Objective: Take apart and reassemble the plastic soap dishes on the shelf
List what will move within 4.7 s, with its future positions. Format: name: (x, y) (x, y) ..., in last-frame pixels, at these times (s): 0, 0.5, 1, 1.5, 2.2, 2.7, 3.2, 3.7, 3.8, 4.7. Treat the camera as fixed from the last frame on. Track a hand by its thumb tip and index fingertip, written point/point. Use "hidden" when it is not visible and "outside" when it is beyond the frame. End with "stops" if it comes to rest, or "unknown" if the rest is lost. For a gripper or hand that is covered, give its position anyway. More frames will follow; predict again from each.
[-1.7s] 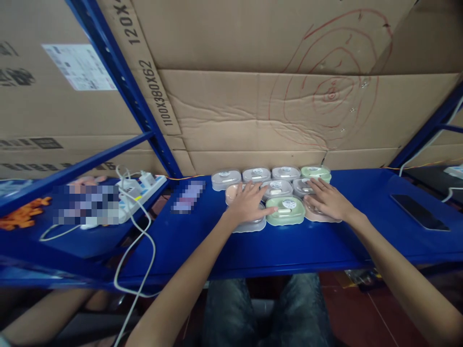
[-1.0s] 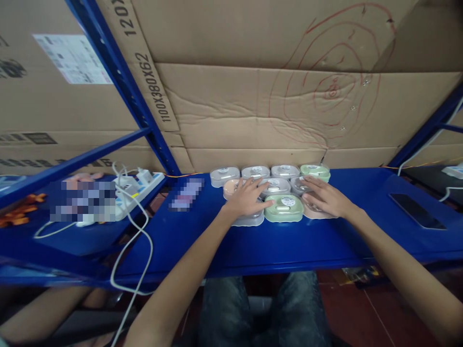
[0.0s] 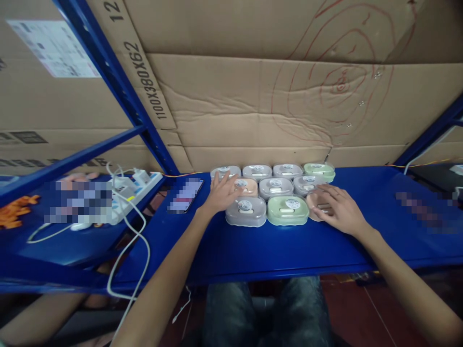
peach soap dish body: (322, 206) (322, 206) (322, 206) (323, 207) (325, 208) (330, 207) (340, 202) (325, 223) (309, 236) (312, 243)
clear soap dish lid: (322, 201) (322, 201) (322, 201) (324, 202) (325, 204) (331, 202) (342, 198) (327, 218) (312, 232) (314, 238)
gray soap dish body: (246, 212) (246, 212) (246, 212) (246, 212) (246, 212) (250, 215) (253, 213) (252, 213) (252, 211) (267, 212)
clear soap dish lid: (246, 207) (246, 207) (246, 207) (246, 207) (246, 207) (248, 209) (252, 206) (253, 207) (254, 206) (268, 208)
gray soap dish body: (309, 185) (309, 185) (309, 185) (309, 185) (321, 187) stops
clear soap dish lid: (309, 181) (309, 181) (309, 181) (309, 181) (321, 183) stops
green soap dish with clear lid: (287, 210) (287, 210) (287, 210) (287, 210) (287, 210) (287, 210) (287, 210) (289, 211) (291, 208) (302, 206)
gray soap dish with clear lid: (225, 173) (228, 175) (230, 175) (229, 175) (242, 174) stops
gray soap dish with clear lid: (257, 172) (257, 172) (257, 172) (258, 172) (272, 172) stops
gray soap dish with clear lid: (287, 171) (287, 171) (287, 171) (288, 171) (301, 172) stops
green soap dish with clear lid: (319, 171) (319, 171) (319, 171) (319, 172) (333, 172) stops
left hand: (242, 188)/(240, 178) (231, 181)/(229, 172) (230, 183)/(226, 175) (227, 182)/(222, 173) (236, 186)/(233, 174) (253, 220)/(249, 196) (258, 218)/(254, 194) (256, 211)/(255, 190) (260, 218)/(259, 192) (277, 229)/(280, 203)
right hand: (313, 208)/(312, 196) (322, 213)/(321, 194) (321, 216)/(321, 194) (319, 216)/(324, 193) (320, 217)/(325, 193) (324, 215)/(332, 194) (333, 208)/(346, 188) (319, 235)/(330, 202) (307, 252)/(313, 215) (310, 261)/(308, 224)

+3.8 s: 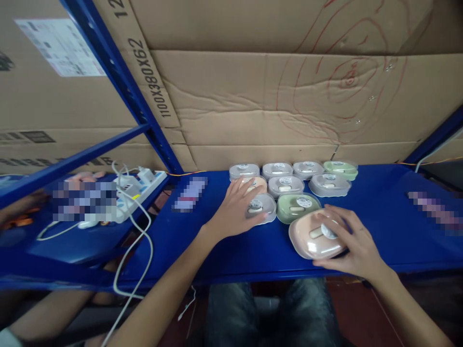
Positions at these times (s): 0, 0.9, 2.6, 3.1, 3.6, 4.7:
peach soap dish body: (318, 236) (320, 244) hidden hidden (388, 207) (328, 216)
clear soap dish lid: (320, 231) (321, 238) hidden hidden (392, 202) (330, 211)
gray soap dish body: (259, 209) (272, 212) (320, 190) (315, 187) stops
clear soap dish lid: (259, 204) (273, 207) (321, 185) (316, 183) stops
gray soap dish body: (329, 185) (329, 185) (357, 185) (361, 184) (356, 184) (349, 185)
clear soap dish lid: (329, 181) (329, 181) (358, 181) (362, 180) (357, 180) (349, 181)
green soap dish with clear lid: (298, 207) (308, 205) hidden hidden (390, 184) (378, 179)
left hand: (266, 217)/(264, 191) (283, 228)/(285, 202) (337, 199)/(337, 180) (355, 203)/(366, 192) (346, 203)/(358, 193) (297, 208)/(295, 201)
right hand: (315, 252)/(321, 215) (318, 261)/(316, 223) unknown

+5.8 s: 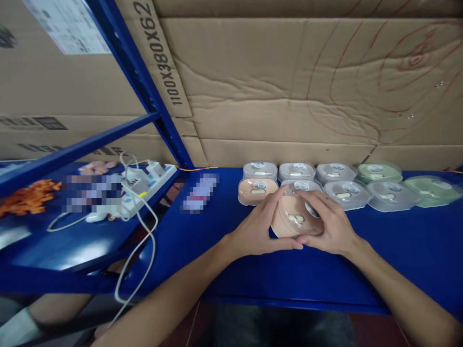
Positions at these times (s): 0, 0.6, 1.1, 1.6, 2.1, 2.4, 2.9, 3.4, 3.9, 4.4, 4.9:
peach soap dish body: (296, 218) (247, 238) (205, 235) (275, 190) (288, 200) (308, 230) (324, 215) (372, 249) (345, 228) stops
clear soap dish lid: (299, 212) (303, 215) (255, 236) (246, 239) (242, 228) stops
cream soap dish tray: hidden hidden hidden hidden hidden hidden (311, 245) (302, 232) (300, 226) stops
left hand: (302, 256)/(288, 184) (246, 256)/(242, 219) (202, 250)/(197, 233) (270, 211)/(263, 191) (279, 222)/(274, 201) (296, 248)/(294, 219) (304, 258)/(299, 193) (291, 245)/(302, 235) (286, 235)/(294, 232) (290, 238)/(291, 232) (296, 242)/(299, 229)
right hand: (297, 243)/(296, 192) (290, 233)/(293, 190) (262, 251)/(255, 222) (256, 249)/(249, 225) (297, 243)/(295, 239) (316, 248)/(319, 210) (333, 233)/(329, 213) (382, 264)/(376, 241) (356, 246)/(343, 228) (350, 243)/(338, 224) (363, 206)/(352, 184)

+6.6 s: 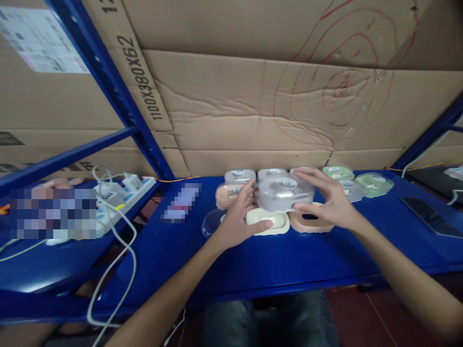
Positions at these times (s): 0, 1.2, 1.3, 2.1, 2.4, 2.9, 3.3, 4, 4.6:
gray soap dish body: (284, 195) (261, 204) (261, 204) (258, 202) (257, 201) hidden hidden (269, 205) (276, 209)
clear soap dish lid: (285, 186) (358, 202) (369, 220) (351, 195) (315, 192) (309, 192) (308, 194) stops
left hand: (273, 222)/(259, 183) (261, 209)/(252, 190) (260, 209)/(253, 191) (258, 205)/(249, 188) (258, 206)/(249, 188) unknown
right hand: (293, 206)/(291, 174) (366, 209)/(357, 195) (373, 230)/(363, 208) (350, 206)/(351, 182) (315, 198)/(310, 181) (311, 200)/(307, 184) (310, 199)/(303, 190) (296, 216)/(287, 184) (285, 222)/(278, 205)

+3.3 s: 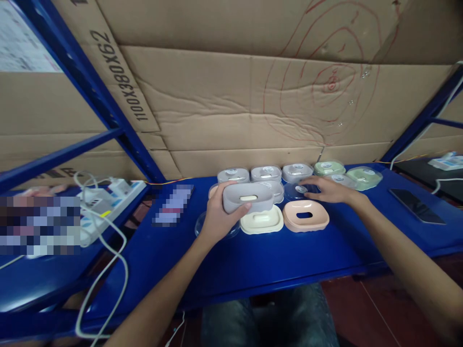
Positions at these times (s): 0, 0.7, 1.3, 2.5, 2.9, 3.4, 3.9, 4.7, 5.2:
gray soap dish body: hidden (260, 205) (264, 209) (347, 210) (358, 211) (347, 210) (344, 211) stops
cream soap dish tray: hidden hidden (264, 226) (280, 258) (275, 254) stops
gray soap dish body: (343, 181) (343, 181) (343, 181) (343, 181) (343, 181) (343, 181) (343, 181) (343, 181) (331, 186)
clear soap dish lid: (343, 178) (343, 178) (343, 178) (343, 178) (343, 178) (343, 178) (343, 178) (343, 178) (333, 182)
right hand: (303, 195)/(296, 186) (289, 213)/(279, 182) (278, 220)/(271, 204) (353, 220)/(350, 210) (368, 220)/(365, 207) (361, 225)/(346, 214) (357, 226)/(340, 212) (344, 196)/(343, 185) (317, 186)/(337, 176)

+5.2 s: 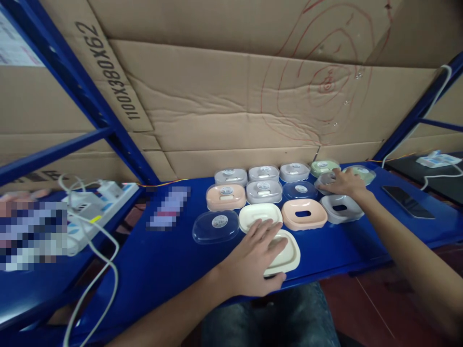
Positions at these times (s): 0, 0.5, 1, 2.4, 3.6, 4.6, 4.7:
gray soap dish body: (329, 184) (327, 181) (313, 175) (256, 208) (259, 213) stops
clear soap dish lid: (330, 180) (328, 177) (315, 170) (322, 172) (295, 187) stops
left hand: (282, 278)/(288, 244) (284, 282)/(288, 244) (279, 244)/(276, 206) (263, 224)/(242, 183) (266, 231)/(251, 188) stops
right hand: (314, 185)/(332, 174) (314, 181)/(337, 173) (301, 180)/(317, 159) (312, 168)/(323, 168) (283, 195)/(302, 184) unknown

